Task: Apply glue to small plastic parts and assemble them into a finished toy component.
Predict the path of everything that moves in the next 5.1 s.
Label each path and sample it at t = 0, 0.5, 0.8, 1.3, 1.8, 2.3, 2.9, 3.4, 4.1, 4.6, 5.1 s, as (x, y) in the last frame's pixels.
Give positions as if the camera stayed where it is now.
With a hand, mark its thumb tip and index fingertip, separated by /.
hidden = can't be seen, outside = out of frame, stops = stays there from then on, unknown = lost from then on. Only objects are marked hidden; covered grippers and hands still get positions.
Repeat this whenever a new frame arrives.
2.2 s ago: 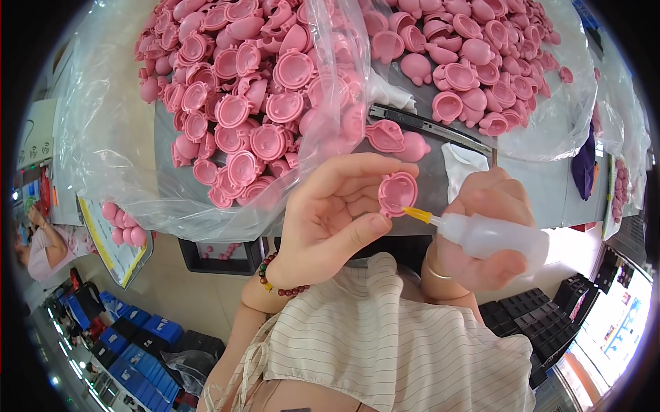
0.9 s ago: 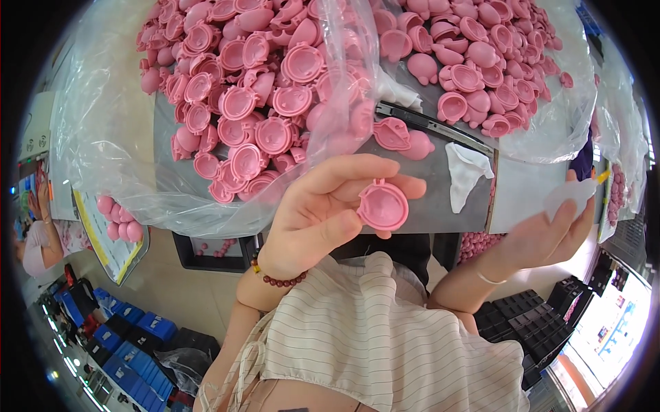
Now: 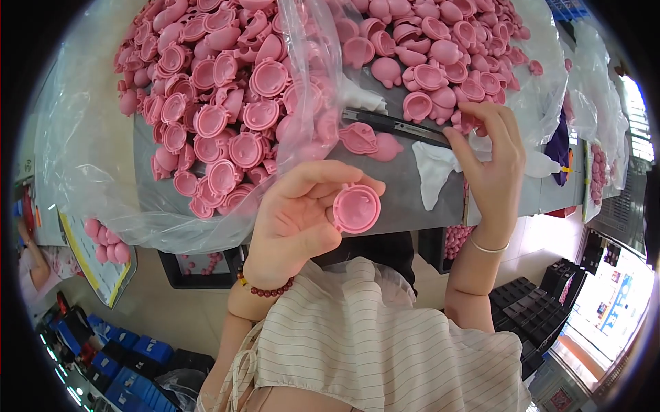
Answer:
clear glue bottle with yellow nozzle: (540, 165) (540, 165) (540, 165) (540, 165) (540, 165) (540, 165) (518, 167) (518, 173) (502, 212) (475, 221) (470, 222)
pink grooved half shell: (357, 208) (356, 198) (356, 198) (375, 209) (372, 207) (362, 220) (141, 249) hidden hidden hidden hidden
pink domed half shell: (464, 122) (418, 163) (387, 190) (392, 210) (374, 219) (355, 229) (152, 251) hidden hidden hidden hidden
pink grooved half shell: (186, 183) (186, 183) (186, 183) (186, 183) (186, 183) (186, 183) (186, 183) (186, 183) (345, 263) (382, 199) (383, 202)
left hand: (335, 242)/(350, 168) (342, 229)/(348, 154) (342, 228)/(347, 152) (376, 234)/(378, 179) (384, 253)/(383, 188) (380, 268)/(373, 203) (148, 265)/(131, 245) (127, 216)/(113, 207) (325, 274)/(350, 231) (375, 226)/(374, 167) (376, 232)/(371, 170)
right hand: (462, 129)/(471, 109) (394, 210)/(387, 195) (393, 201)/(397, 173) (388, 232)/(406, 190) (387, 230)/(394, 223) (556, 191)/(565, 193) (522, 163)/(521, 140) (520, 170)/(517, 145) (519, 231)/(523, 180) (512, 260)/(452, 189) (499, 274)/(439, 194)

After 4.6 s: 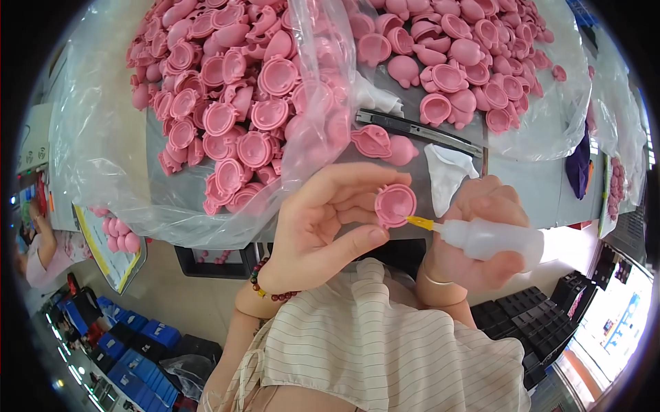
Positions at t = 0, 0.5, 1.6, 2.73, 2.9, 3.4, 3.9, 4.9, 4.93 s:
clear glue bottle with yellow nozzle: (489, 240) (481, 238) (492, 243) (557, 184) stops
pink grooved half shell: (395, 205) (395, 208) (397, 206) (387, 218) (382, 216) (375, 206) (378, 221) (382, 249) (382, 247)
pink grooved half shell: (498, 121) (498, 121) (498, 121) (499, 126) (505, 135) (410, 203) (427, 224) (263, 105) (263, 105)
left hand: (385, 234)/(388, 171) (386, 240)/(384, 175) (386, 233)/(393, 189) (382, 254)/(378, 177) (381, 250)/(374, 173) (367, 245)/(364, 163) unknown
right hand: (522, 283)/(468, 200) (507, 298)/(453, 206) (515, 281)/(478, 196) (492, 136)/(505, 117) (498, 144)/(511, 133) (404, 212)/(421, 199) (410, 221)/(445, 238) (455, 122)/(440, 101) (454, 120)/(439, 100)

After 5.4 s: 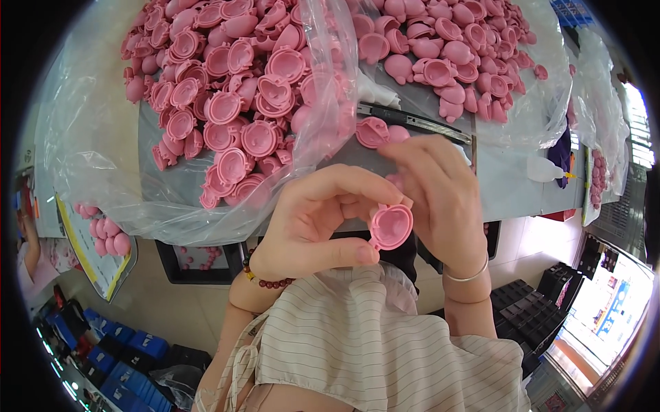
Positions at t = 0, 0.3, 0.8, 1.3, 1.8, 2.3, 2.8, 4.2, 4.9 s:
clear glue bottle with yellow nozzle: (543, 170) (543, 170) (543, 170) (543, 170) (543, 170) (553, 187) (514, 180) (519, 192) (501, 214)
pink grooved half shell: (391, 226) (387, 206) (396, 205) (397, 200) (389, 220) (375, 218) (379, 230) hidden hidden
pink domed half shell: (395, 182) (408, 192) (417, 214) (398, 211) (392, 230) (376, 220) (380, 233) hidden hidden
pink grooved half shell: hidden hidden hidden hidden hidden hidden hidden (220, 234) (386, 186)
left hand: (380, 267)/(380, 195) (380, 245)/(369, 170) (391, 233)/(395, 180) (399, 243)/(405, 183) (391, 262)/(397, 201) (364, 260)/(374, 175) (385, 279)/(382, 209) (199, 240)/(196, 211) (376, 213)/(384, 149)
right hand: (404, 177)/(396, 158) (408, 199)/(407, 172) (414, 226)/(425, 195) (400, 228)/(417, 209) (548, 205)/(560, 207) (555, 176)/(553, 160) (516, 178)/(506, 152) (522, 190)/(510, 159) (520, 274)/(490, 173)

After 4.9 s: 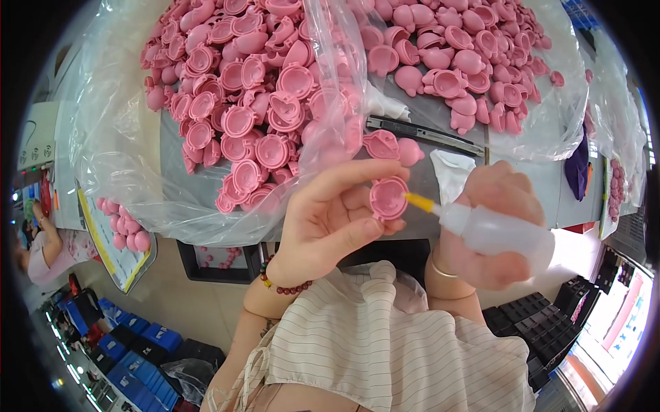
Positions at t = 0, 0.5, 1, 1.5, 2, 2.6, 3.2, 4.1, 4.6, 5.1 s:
clear glue bottle with yellow nozzle: (495, 233) (483, 233) (480, 228) (489, 228) (520, 240) (551, 177) stops
pink grooved half shell: (389, 198) (397, 193) (396, 194) (396, 195) (397, 194) (379, 204) (383, 200) (394, 210) (406, 218) (398, 210)
pink domed half shell: (464, 104) (464, 104) (464, 104) (464, 104) (464, 104) (464, 104) (455, 101) (430, 239) (409, 220) (389, 223)
left hand: (378, 224)/(389, 161) (384, 221)/(390, 161) (384, 226)/(391, 166) (387, 225)/(393, 169) (384, 216)/(396, 170) (354, 217)/(383, 162) (363, 218)/(377, 151) (386, 240)/(386, 176) (400, 238)/(406, 191) (400, 266)/(401, 193)
right hand: (517, 294)/(492, 187) (507, 298)/(462, 200) (506, 300)/(467, 192) (503, 290)/(465, 177) (553, 301)/(537, 210) (576, 200)/(599, 218) (481, 136)/(463, 109) (476, 220)/(484, 179) (414, 244)/(429, 192) (397, 238)/(417, 217)

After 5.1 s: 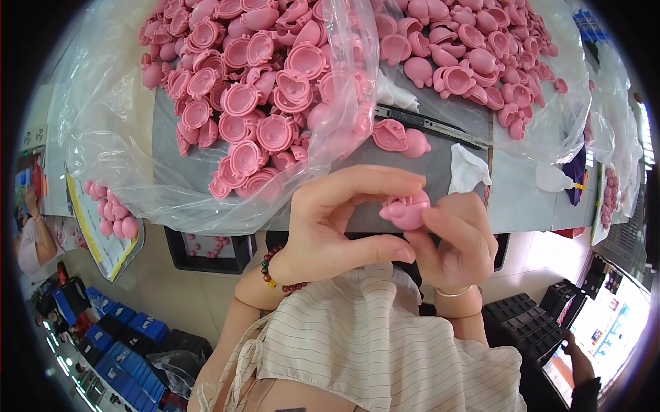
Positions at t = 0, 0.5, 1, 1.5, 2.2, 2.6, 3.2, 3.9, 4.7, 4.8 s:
clear glue bottle with yellow nozzle: (552, 179) (552, 179) (557, 199) (513, 193) (486, 209) (508, 212) (488, 183) (497, 218) (466, 233) (460, 232)
pink grooved half shell: (404, 203) (402, 227) (394, 238) (378, 230) (367, 216) (406, 230) (103, 201) hidden hidden hidden
pink domed half shell: (407, 214) (400, 238) (392, 248) (377, 244) (366, 232) (409, 241) (106, 200) hidden hidden hidden
pink grooved half shell: hidden hidden hidden hidden hidden hidden (186, 138) (183, 133) (396, 202) (395, 200)
white wiping cloth: (467, 170) (467, 170) (467, 170) (467, 170) (434, 198) (433, 187) (446, 172) (451, 161) stops
left hand: (404, 260)/(410, 185) (398, 270)/(406, 211) (374, 283)/(401, 200) (370, 264)/(393, 203) (348, 247)/(376, 187) (405, 253)/(411, 206) (109, 201)/(94, 189) (183, 147)/(173, 117) (406, 237)/(410, 198) (394, 230)/(386, 160)
right hand: (400, 231)/(424, 210) (570, 213)/(584, 210) (559, 190)/(561, 169) (519, 192)/(507, 160) (492, 205)/(460, 190) (545, 226)/(478, 188) (491, 173)/(472, 165) (524, 237)/(482, 194) (492, 254)/(451, 207) (486, 258)/(438, 211)

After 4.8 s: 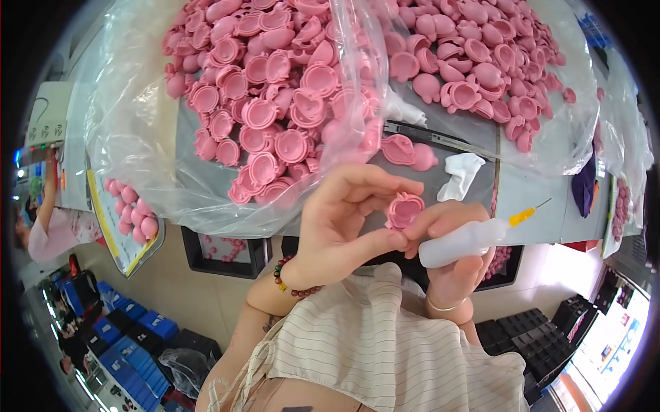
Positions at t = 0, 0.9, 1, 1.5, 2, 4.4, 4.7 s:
clear glue bottle with yellow nozzle: (462, 242) (498, 234) (497, 234) (495, 231) (500, 231) (562, 188) (562, 188)
pink domed half shell: hidden hidden hidden hidden hidden (428, 215) (425, 228)
left hand: (401, 239)/(395, 174) (399, 225)/(404, 168) (400, 226)/(405, 168) (399, 229)/(405, 172) (403, 230)/(406, 179) (384, 234)/(390, 168) (378, 240)/(393, 175)
right hand: (485, 267)/(444, 222) (525, 271)/(482, 196) (526, 271)/(480, 198) (514, 256)/(478, 182) (522, 261)/(489, 178) (440, 230)/(433, 211) (451, 231)/(431, 217)

